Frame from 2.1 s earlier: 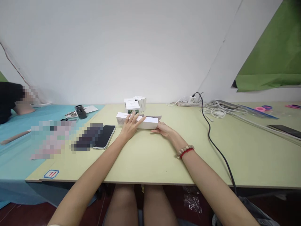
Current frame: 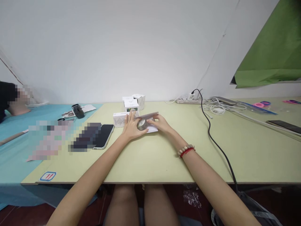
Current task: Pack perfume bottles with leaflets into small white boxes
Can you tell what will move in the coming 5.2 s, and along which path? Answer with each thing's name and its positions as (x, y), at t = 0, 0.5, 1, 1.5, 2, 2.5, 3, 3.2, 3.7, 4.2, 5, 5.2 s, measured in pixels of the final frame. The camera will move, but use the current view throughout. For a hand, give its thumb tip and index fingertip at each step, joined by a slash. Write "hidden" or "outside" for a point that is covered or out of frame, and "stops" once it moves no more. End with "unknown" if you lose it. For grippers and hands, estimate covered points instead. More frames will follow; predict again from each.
folded white card insert: (150, 122) (149, 121) (152, 124) (170, 113) (161, 111) stops
silver bottle cap: hidden (146, 119) (148, 120) (143, 115) (147, 117) (147, 117) (147, 115) (151, 113) (168, 117) (171, 117) (177, 118) (177, 118)
left hand: (147, 130)/(143, 120) (146, 130)/(141, 122) (148, 133)/(144, 124) (146, 125)/(141, 121) (150, 128)/(142, 121) (150, 127)/(144, 121) (148, 128)/(148, 123) (145, 128)/(147, 125) (146, 122)/(144, 120) (144, 120)/(145, 120) (149, 129)/(145, 118) (148, 129)/(143, 118)
right hand: (147, 121)/(147, 119) (151, 114)/(147, 117) (151, 122)/(150, 119) (173, 116)/(174, 113) (151, 114)/(149, 110) (146, 114)/(145, 111) (150, 111)/(147, 111) (152, 110)/(149, 109) (164, 118)/(164, 116) (159, 113)/(159, 112) (159, 123)/(158, 122) (164, 121)/(162, 119)

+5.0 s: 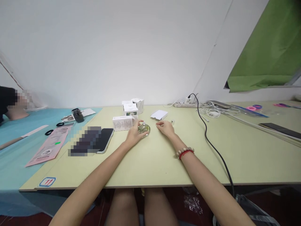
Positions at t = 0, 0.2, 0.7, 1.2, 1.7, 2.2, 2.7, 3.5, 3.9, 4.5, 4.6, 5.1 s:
folded white card insert: (159, 115) (159, 115) (159, 115) (159, 115) (159, 115) (159, 115) (159, 115) (163, 108) (166, 104) (164, 110) (166, 109) (167, 108)
round glass perfume bottle: (144, 129) (144, 129) (145, 127) (146, 125) (147, 124) (146, 124) (147, 123) (148, 120) (150, 117) (151, 112) stops
small spray nozzle: (158, 124) (162, 123) (165, 124) (165, 125) (165, 125) (162, 124) hidden hidden hidden (168, 121) stops
left hand: (148, 133)/(144, 122) (147, 132)/(142, 121) (145, 129)/(142, 129) (143, 129)/(146, 127) (144, 132)/(147, 128) (144, 133)/(148, 128) (145, 133)/(148, 128) (148, 134)/(151, 127) (150, 127)/(152, 122) (151, 124)/(154, 118) (152, 129)/(157, 123) (136, 128)/(136, 116)
right hand: (158, 126)/(157, 125) (163, 124)/(161, 123) (170, 122)/(167, 121) (171, 122)/(170, 118) (175, 122)/(171, 120) (163, 125)/(162, 124) (160, 126)/(157, 123) (160, 117)/(161, 111) (167, 108)/(169, 103) (168, 112)/(167, 114) (169, 113)/(169, 114) (171, 109)/(171, 110)

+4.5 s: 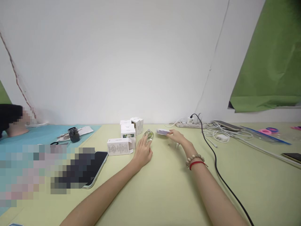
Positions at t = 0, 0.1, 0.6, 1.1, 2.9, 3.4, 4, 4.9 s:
white perfume box with green picture: (120, 146) (120, 146) (120, 146) (131, 151) (187, 138) stops
white perfume box with green picture: (128, 132) (128, 132) (128, 132) (128, 132) (128, 132) (128, 132) (127, 143) (136, 158)
left hand: (149, 150)/(153, 143) (150, 156)/(155, 150) (131, 155)/(132, 141) (128, 154)/(129, 145) (136, 164)/(136, 155) (135, 164)/(136, 153) (134, 163)/(132, 150) (131, 162)/(133, 151)
right hand: (168, 135)/(167, 136) (170, 136)/(169, 136) (172, 132)/(172, 132) (153, 130)/(153, 129) (179, 128)/(179, 123) (134, 145)/(131, 131) (129, 146)/(129, 140) (135, 151)/(137, 156)

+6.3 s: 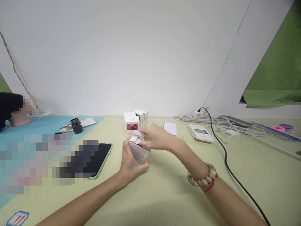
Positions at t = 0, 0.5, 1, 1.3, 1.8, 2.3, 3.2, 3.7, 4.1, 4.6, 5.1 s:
white perfume box with green picture: (140, 149) (136, 148) (137, 148) (138, 148) (139, 149) (139, 148) (138, 145) (137, 144) (132, 137) (133, 138) (137, 141)
silver bottle cap: hidden hidden hidden hidden hidden hidden hidden hidden (141, 128) (175, 131) (182, 140)
left hand: (143, 160)/(132, 136) (143, 156)/(130, 138) (143, 156)/(137, 139) (143, 156)/(136, 140) (144, 158)/(137, 140) (142, 158)/(137, 140) (139, 158)/(138, 145) (141, 152)/(138, 143) (137, 146)/(130, 137) (137, 147)/(132, 138) (140, 150)/(134, 142)
right hand: (145, 142)/(149, 143) (144, 135)/(138, 140) (140, 141)/(140, 142) (135, 141)/(140, 142) (137, 141)/(143, 141) (150, 135)/(146, 144) (147, 146)/(143, 146) (143, 143)/(142, 146) (146, 129)/(144, 126) (174, 131)/(176, 129) (174, 130)/(174, 129)

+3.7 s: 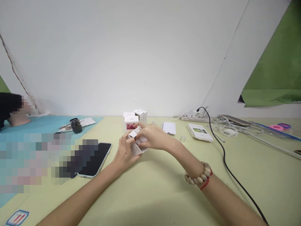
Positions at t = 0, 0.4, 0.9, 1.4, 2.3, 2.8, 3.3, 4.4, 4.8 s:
white perfume box with green picture: (136, 143) (132, 137) (132, 137) (136, 140) (135, 143) (131, 142) (130, 141) (130, 140) (130, 138)
silver bottle cap: hidden (140, 127) (174, 130) (181, 139) stops
left hand: (140, 151)/(137, 142) (136, 145)/(130, 136) (137, 146)/(132, 137) (139, 149)/(134, 141) (138, 150)/(137, 146) (133, 146)/(137, 143) (132, 145)/(134, 142) (130, 146)/(133, 142) (130, 146)/(132, 141)
right hand: (142, 142)/(141, 145) (145, 128)/(143, 125) (173, 130)/(175, 128) (173, 129)/(173, 128) (140, 150)/(140, 150) (138, 145)/(137, 150) (135, 147)/(134, 150) (135, 144)/(133, 149) (137, 146)/(133, 146)

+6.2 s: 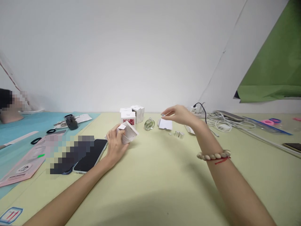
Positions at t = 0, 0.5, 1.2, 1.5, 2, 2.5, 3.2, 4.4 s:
small spray nozzle: (162, 115) (173, 123) (169, 127) (169, 131) (170, 135) (170, 132) (170, 133) hidden
right hand: (163, 119)/(163, 118) (175, 127)/(172, 126) (170, 130)/(168, 128) (172, 135)/(170, 132) (175, 139)/(171, 136) (170, 135)/(171, 133) (171, 135)/(171, 133) (146, 123)/(147, 123)

